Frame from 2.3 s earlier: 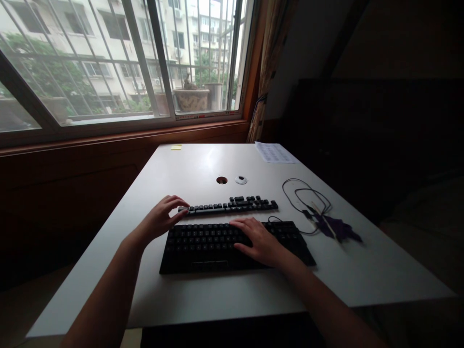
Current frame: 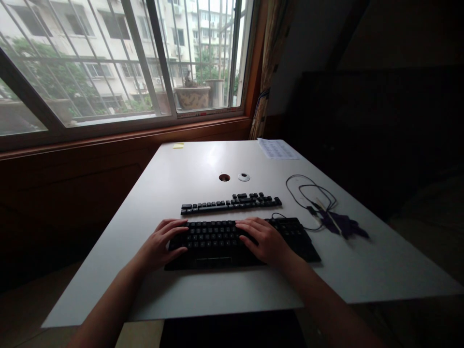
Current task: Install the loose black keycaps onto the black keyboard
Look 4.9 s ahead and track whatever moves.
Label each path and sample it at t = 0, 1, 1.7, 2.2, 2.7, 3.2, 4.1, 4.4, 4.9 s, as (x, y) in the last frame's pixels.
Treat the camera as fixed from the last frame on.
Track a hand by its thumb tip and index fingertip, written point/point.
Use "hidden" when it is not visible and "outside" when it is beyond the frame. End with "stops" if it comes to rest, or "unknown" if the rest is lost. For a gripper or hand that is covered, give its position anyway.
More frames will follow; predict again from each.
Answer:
small black keycap: (235, 196) (235, 196) (235, 196) (228, 195) (230, 197) (248, 241) stops
right hand: (243, 237)/(234, 226) (247, 209)/(240, 202) (237, 199)/(231, 195) (232, 193)/(228, 190) (232, 198)/(230, 195) (252, 244)/(249, 242) (251, 245)/(244, 244) (251, 244)/(245, 244) (255, 246)/(246, 241)

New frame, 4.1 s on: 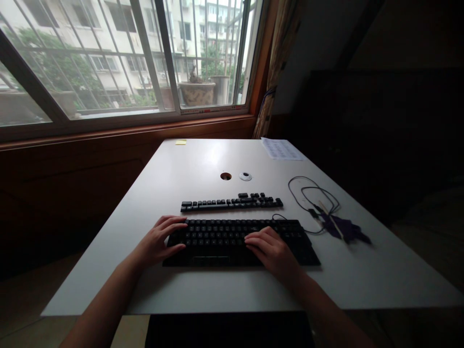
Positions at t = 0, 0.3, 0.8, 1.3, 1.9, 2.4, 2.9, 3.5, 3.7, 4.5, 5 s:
right hand: (250, 245)/(243, 244) (250, 245)/(244, 244) (254, 246)/(245, 241) (250, 249)/(245, 244) (251, 247)/(245, 244) (250, 248)/(247, 249) (254, 251)/(246, 246) (254, 251)/(245, 242) (252, 253)/(243, 244) (249, 255)/(239, 243) (246, 255)/(237, 243)

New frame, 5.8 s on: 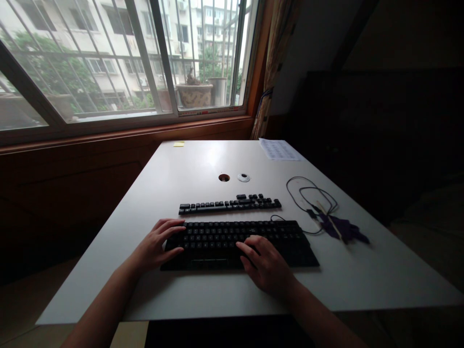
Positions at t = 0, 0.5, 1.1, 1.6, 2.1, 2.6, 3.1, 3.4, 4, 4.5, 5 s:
right hand: (245, 257)/(237, 245) (246, 260)/(237, 249) (248, 260)/(238, 250) (253, 261)/(240, 254) (251, 259)/(236, 250) (250, 258)/(236, 251) (251, 258)/(238, 252) (251, 258)/(237, 251) (255, 253)/(243, 247) stops

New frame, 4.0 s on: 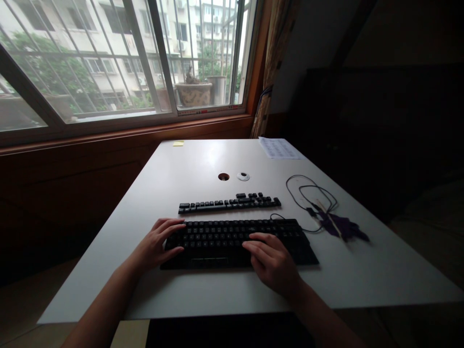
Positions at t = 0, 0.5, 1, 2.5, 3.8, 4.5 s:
right hand: (254, 252)/(242, 246) (255, 251)/(242, 245) (255, 250)/(242, 245) (250, 256)/(235, 246) (245, 198)/(238, 194) (235, 192)/(232, 190)

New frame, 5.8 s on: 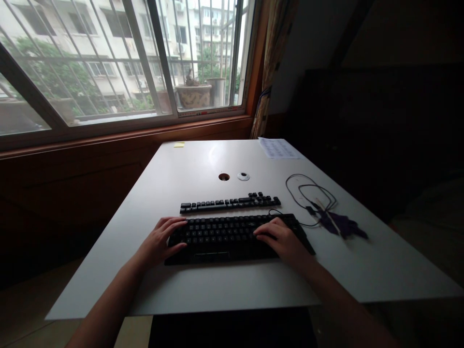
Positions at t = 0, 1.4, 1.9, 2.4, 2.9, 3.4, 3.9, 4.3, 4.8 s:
right hand: (259, 234)/(255, 235) (258, 252)/(250, 238) (258, 254)/(248, 241) (259, 253)/(249, 242) (259, 254)/(248, 243) (256, 255)/(245, 241) (258, 257)/(245, 247) (260, 253)/(249, 240) (260, 254)/(250, 241)

